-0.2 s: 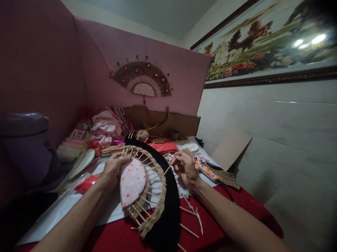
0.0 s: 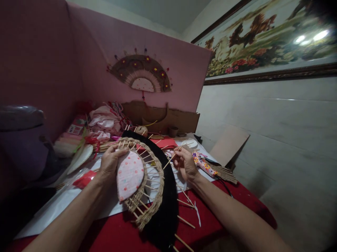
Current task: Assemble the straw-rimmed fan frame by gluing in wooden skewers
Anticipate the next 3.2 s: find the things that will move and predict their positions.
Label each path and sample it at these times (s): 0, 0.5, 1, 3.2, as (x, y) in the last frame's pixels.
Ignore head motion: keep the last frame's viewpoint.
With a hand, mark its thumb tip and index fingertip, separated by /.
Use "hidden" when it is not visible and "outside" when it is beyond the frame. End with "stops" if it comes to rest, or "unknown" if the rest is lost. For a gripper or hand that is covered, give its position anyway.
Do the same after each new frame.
straw-rimmed fan frame: (145, 181) (143, 178) (143, 178) (150, 174)
left hand: (130, 151)/(125, 146) (125, 146)/(121, 142) (124, 145)/(121, 143) (148, 160)/(156, 157)
right hand: (176, 152)/(176, 152) (178, 151)/(178, 150) (171, 158)/(172, 157) (171, 150)/(172, 152)

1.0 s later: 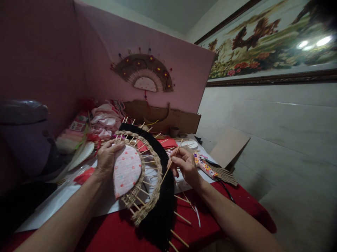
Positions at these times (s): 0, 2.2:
straw-rimmed fan frame: (143, 176) (151, 173)
wooden skewer: (172, 162) (175, 151)
left hand: (126, 143)/(122, 141) (150, 159)/(158, 156)
right hand: (173, 157)/(173, 156) (173, 150)/(173, 152)

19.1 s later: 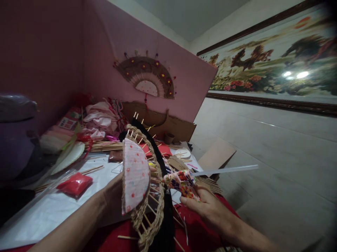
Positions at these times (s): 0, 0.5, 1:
left hand: (137, 175)/(151, 177) (138, 168)/(149, 168) (139, 174)/(152, 174)

